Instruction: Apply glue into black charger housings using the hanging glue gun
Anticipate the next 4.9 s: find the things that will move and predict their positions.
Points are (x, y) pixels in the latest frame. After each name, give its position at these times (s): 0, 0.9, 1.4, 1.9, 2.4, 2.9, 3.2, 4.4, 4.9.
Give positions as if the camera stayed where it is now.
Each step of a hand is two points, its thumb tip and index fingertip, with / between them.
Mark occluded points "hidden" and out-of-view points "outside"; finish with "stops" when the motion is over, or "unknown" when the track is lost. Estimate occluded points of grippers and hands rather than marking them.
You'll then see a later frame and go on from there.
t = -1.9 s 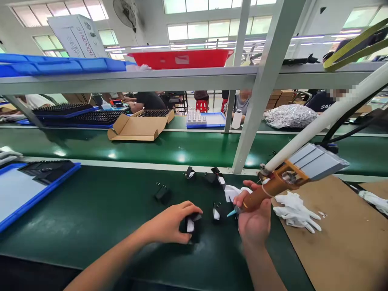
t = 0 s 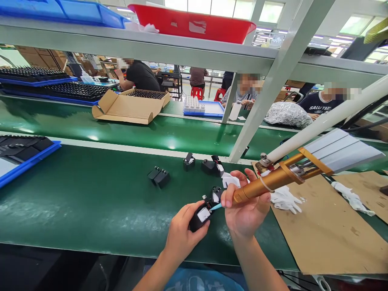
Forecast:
hanging gold glue gun: (284, 175) (286, 174) (281, 170) (285, 167) (286, 168) (285, 169) stops
black charger housing: (201, 216) (207, 215) (193, 212) (198, 209) (200, 212) (203, 212) (203, 212) (167, 170) (170, 195)
pair of black chargers: (159, 176) (159, 176) (159, 176) (159, 176) (159, 176) (159, 176) (159, 176) (167, 178) (184, 190)
left hand: (204, 220)/(205, 204) (211, 218)/(211, 203) (194, 216)/(195, 202) (194, 210)/(203, 202) (197, 217)/(204, 205) (200, 216)/(204, 201) (196, 207)/(198, 199) (170, 181)/(162, 162) (145, 185)/(174, 170)
right hand: (268, 191)/(246, 174) (264, 194)/(241, 185) (272, 188)/(249, 169) (274, 182)/(258, 166) (275, 183)/(257, 172) (274, 183)/(259, 171) (273, 184)/(260, 172) (273, 183)/(262, 168) (273, 182)/(262, 167)

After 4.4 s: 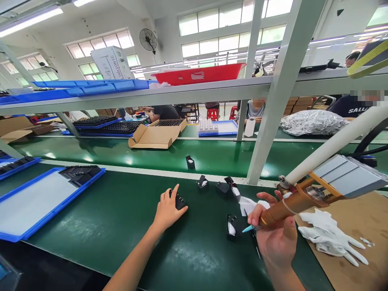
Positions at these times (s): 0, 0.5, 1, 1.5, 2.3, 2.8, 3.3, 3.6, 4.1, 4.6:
hanging gold glue gun: (303, 198) (302, 197) (303, 197) (299, 196) (299, 202) (301, 199) (304, 194) (306, 192) (304, 190) (304, 196)
black charger housing: (174, 196) (168, 224) (167, 224) (175, 164) (174, 154) (124, 166) stops
pair of black chargers: (180, 202) (187, 219) (186, 220) (188, 164) (181, 156) (131, 166) stops
black charger housing: (190, 162) (190, 162) (190, 162) (190, 162) (190, 162) (156, 144) (159, 145) (198, 229) (207, 250) (199, 257)
left hand: (185, 205)/(177, 185) (158, 210)/(186, 194) (157, 211)/(186, 198) (190, 161)/(185, 158) (182, 160)/(177, 158) (157, 156)/(153, 156) (172, 165)/(169, 158) (202, 239)/(204, 225) (211, 270)/(221, 242) (205, 262)/(203, 244)

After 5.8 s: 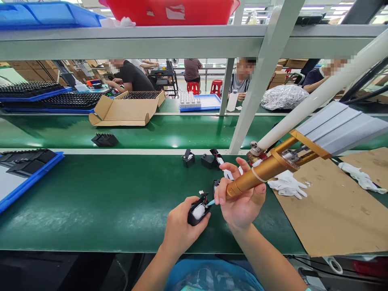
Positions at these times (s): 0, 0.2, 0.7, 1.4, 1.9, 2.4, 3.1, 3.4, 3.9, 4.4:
hanging gold glue gun: (280, 160) (279, 161) (276, 160) (279, 152) stops
black charger housing: (198, 212) (198, 208) (206, 209) (195, 211) (199, 206) (198, 206) (201, 207) (188, 202) hidden hidden
black charger housing: (189, 158) (189, 158) (189, 158) (189, 158) (189, 158) (189, 158) (189, 158) (189, 158) (189, 158) (191, 185)
left hand: (205, 213)/(200, 202) (205, 211)/(200, 201) (213, 208)/(210, 196) (202, 213)/(198, 204) (205, 205)/(206, 200) (198, 207)/(206, 195) (201, 208)/(207, 202) (191, 198)/(195, 185) (187, 167)/(180, 149) (185, 185)/(198, 184)
right hand: (264, 181)/(239, 164) (263, 181)/(239, 164) (259, 183)/(235, 173) (268, 171)/(247, 157) (272, 169)/(254, 158) stops

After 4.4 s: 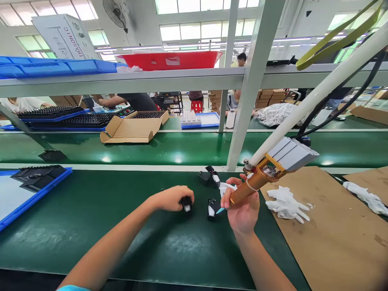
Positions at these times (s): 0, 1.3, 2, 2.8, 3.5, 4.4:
hanging gold glue gun: (265, 172) (258, 178) (256, 180) (248, 179) (256, 170) (260, 170)
black charger housing: (186, 204) (191, 226) (189, 230) (196, 225) (185, 227) (188, 229)
left hand: (179, 204)/(192, 203) (194, 235)/(194, 220) (195, 234)/(193, 225) (203, 229)/(200, 217) (189, 233)/(189, 215) (192, 226)/(195, 219)
right hand: (256, 190)/(242, 179) (246, 196)/(227, 182) (245, 198)/(223, 190) (236, 199)/(217, 189) (250, 189)/(230, 175) (251, 188)/(237, 176)

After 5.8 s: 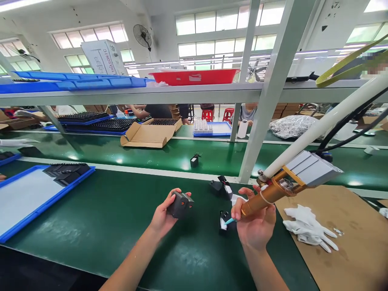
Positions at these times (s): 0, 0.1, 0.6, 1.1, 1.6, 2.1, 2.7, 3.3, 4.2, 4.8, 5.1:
hanging gold glue gun: (280, 184) (278, 186) (277, 187) (277, 190) (283, 186) (281, 186) (277, 195) (278, 197) (274, 196) (278, 186) (284, 187)
black charger housing: (184, 207) (184, 200) (178, 189) stops
black charger housing: (176, 204) (178, 197) (173, 186) stops
black charger housing: (195, 161) (195, 161) (195, 161) (188, 151) (198, 223) (198, 226) (199, 239) (200, 241) (208, 240) (198, 234) (202, 231)
left hand: (175, 194)/(182, 192) (180, 191)/(182, 187) (184, 170)/(180, 160) (189, 158)/(188, 156) (201, 234)/(203, 219) (199, 239)/(205, 220) (206, 245)/(203, 229) (206, 246)/(205, 230) (215, 244)/(214, 226) (205, 241)/(207, 223) (206, 230)/(208, 226)
right hand: (272, 202)/(254, 188) (272, 202)/(255, 188) (272, 202)/(253, 188) (269, 199)/(246, 191) (273, 202)/(255, 187) (272, 203)/(255, 187) (262, 215)/(240, 194) (264, 216)/(242, 196) (260, 218)/(237, 202) (269, 206)/(250, 189) (274, 206)/(255, 193)

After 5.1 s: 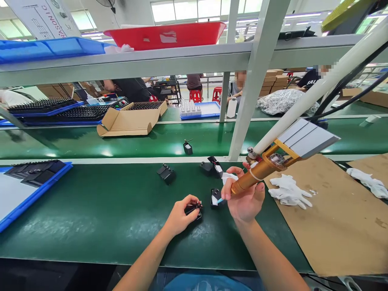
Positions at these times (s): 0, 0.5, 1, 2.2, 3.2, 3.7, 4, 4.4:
black charger housing: (169, 175) (169, 175) (169, 175) (172, 173) (173, 144) (157, 143) stops
black charger housing: (163, 172) (163, 172) (163, 172) (167, 173) (168, 142) (151, 142) stops
black charger housing: (193, 211) (196, 211) (198, 214) (160, 172) (161, 141) (146, 142) stops
black charger housing: (188, 148) (188, 148) (188, 148) (188, 148) (188, 148) (141, 136) (118, 129) (178, 171)
left hand: (198, 208)/(200, 205) (194, 215)/(201, 199) (198, 213)/(200, 206) (167, 166)/(168, 157) (179, 145)/(170, 138) (144, 139)/(133, 138) (133, 140)/(126, 138) (183, 182)/(187, 172)

